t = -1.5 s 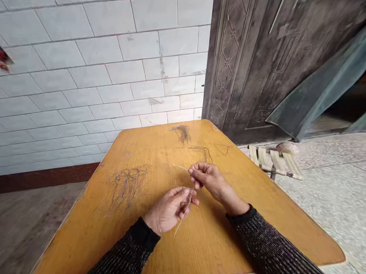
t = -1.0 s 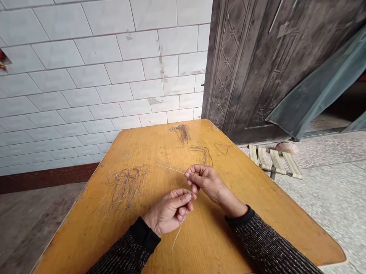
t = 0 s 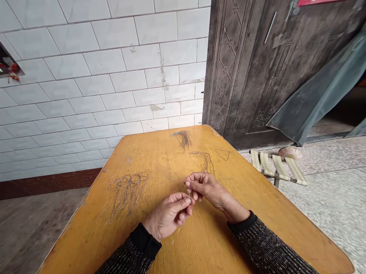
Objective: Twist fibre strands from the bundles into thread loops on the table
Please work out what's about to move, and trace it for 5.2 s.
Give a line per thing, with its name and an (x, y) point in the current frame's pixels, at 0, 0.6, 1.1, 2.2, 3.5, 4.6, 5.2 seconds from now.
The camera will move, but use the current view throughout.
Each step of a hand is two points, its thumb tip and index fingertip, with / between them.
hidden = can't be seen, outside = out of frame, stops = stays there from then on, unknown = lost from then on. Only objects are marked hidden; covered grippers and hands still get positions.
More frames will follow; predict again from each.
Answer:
thin wiry strand: (189, 193) (183, 196) (179, 200) (184, 189) (179, 197) (176, 199) (172, 198)
left hand: (191, 200)/(193, 204) (176, 183)/(174, 183) (175, 183)/(173, 184) (179, 190)/(185, 189) (172, 189)/(176, 192) (172, 187)/(174, 192) (168, 183)/(167, 190)
right hand: (185, 183)/(188, 187) (181, 191)/(180, 191) (177, 194)/(179, 197) (181, 188)/(187, 194) (179, 196)/(181, 200) (178, 202)/(180, 209) (179, 205)/(181, 212)

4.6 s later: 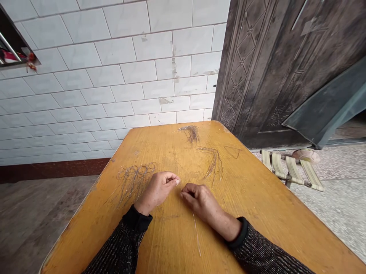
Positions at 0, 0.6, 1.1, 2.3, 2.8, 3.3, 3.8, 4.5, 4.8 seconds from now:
thin wiry strand: (181, 192) (178, 190) (174, 187) (182, 187) (183, 189) (183, 190) (184, 190) (186, 182) (189, 181)
left hand: (178, 180)/(179, 185) (174, 176)/(173, 182) (169, 172)/(168, 178) (176, 172)/(175, 178) (181, 178)/(178, 178) (180, 179)/(177, 181) (180, 180)/(177, 181) (180, 180)/(177, 177) (186, 186)/(187, 182)
right hand: (184, 195)/(185, 202) (184, 198)/(186, 205) (183, 201)/(183, 208) (188, 196)/(189, 201) (185, 198)/(188, 200) (187, 201)/(190, 203) (191, 200)/(193, 205) (192, 193)/(194, 199) (189, 187)/(189, 188)

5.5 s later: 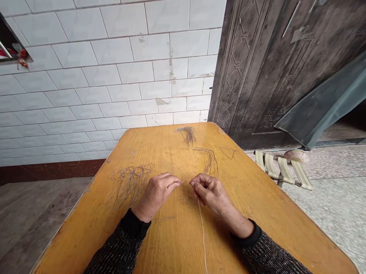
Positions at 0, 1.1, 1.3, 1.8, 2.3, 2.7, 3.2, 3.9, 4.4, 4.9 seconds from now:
thin wiry strand: (196, 192) (212, 167) (212, 156) (212, 157) hidden hidden hidden hidden hidden hidden
thin wiry strand: hidden hidden hidden hidden hidden hidden (150, 168) (183, 184) (177, 180) (184, 169)
left hand: (179, 184)/(184, 185) (168, 176)/(170, 176) (172, 179)/(175, 181) (173, 183)/(176, 185) (151, 172)/(150, 174) (146, 177)/(145, 180) (146, 172)/(146, 175) (176, 190)/(176, 194) (172, 176)/(176, 180) (156, 176)/(162, 175)
right hand: (191, 182)/(194, 189) (211, 156)/(211, 159) (214, 147)/(214, 149) (215, 151)/(212, 151) (193, 173)/(190, 175) (191, 177)/(188, 181) (190, 178)/(187, 183) (182, 174)/(182, 181) (179, 178)/(180, 186) (195, 165)/(193, 173)

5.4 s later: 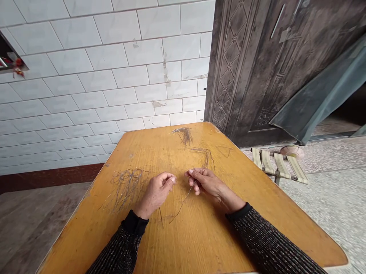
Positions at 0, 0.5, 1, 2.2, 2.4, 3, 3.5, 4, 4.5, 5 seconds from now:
thin wiry strand: (184, 175) (187, 186) (187, 183) (191, 176) (191, 179) (192, 176) (188, 184) (190, 182) (187, 182) (186, 184)
left hand: (174, 179)/(177, 181) (189, 189)/(186, 190) (184, 184)/(186, 187) (177, 185)/(180, 186) (175, 184)/(176, 189) (176, 179)/(176, 173) (180, 187)/(180, 190) (167, 181)/(166, 186) (181, 184)/(181, 186) (175, 184)/(177, 186)
right hand: (188, 170)/(187, 177) (186, 176)/(185, 179) (183, 179)/(185, 184) (190, 176)/(192, 180) (191, 178)/(193, 182) (190, 175)/(194, 182) (186, 183)/(190, 190) (189, 180)/(193, 185) (185, 181)/(192, 188) (185, 188)/(187, 185)

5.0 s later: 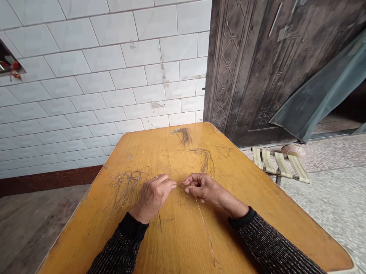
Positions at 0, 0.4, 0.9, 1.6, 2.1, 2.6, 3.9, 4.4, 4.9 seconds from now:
thin wiry strand: (185, 186) (183, 185) (183, 187) (183, 184) (182, 187) (178, 190) (177, 191) (174, 192) (179, 189)
right hand: (184, 191)/(186, 187) (182, 190)/(184, 190) (184, 189)/(186, 193) (183, 184)/(187, 189) (180, 186)/(186, 191) (176, 193)/(183, 197) (175, 191)/(178, 199) (173, 198)/(177, 202) (176, 189)/(180, 198)

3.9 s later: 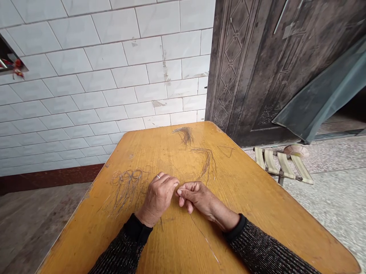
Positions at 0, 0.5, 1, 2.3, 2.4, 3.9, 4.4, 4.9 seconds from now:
thin wiry strand: (178, 190) (175, 191) (180, 188) (189, 185) (190, 185) (188, 184) (209, 161) (209, 163)
left hand: (175, 183)/(177, 188) (172, 179)/(175, 183) (177, 182)/(180, 186) (189, 195)/(189, 209) (190, 195)/(191, 209) (186, 190)/(190, 194) (189, 194)/(196, 194) (188, 197)/(196, 198)
right hand: (177, 190)/(179, 199) (174, 197)/(178, 201) (177, 188)/(181, 197) (191, 173)/(191, 180) (192, 173)/(191, 179) (185, 176)/(184, 180) (208, 157)/(205, 158) (207, 162)/(208, 165)

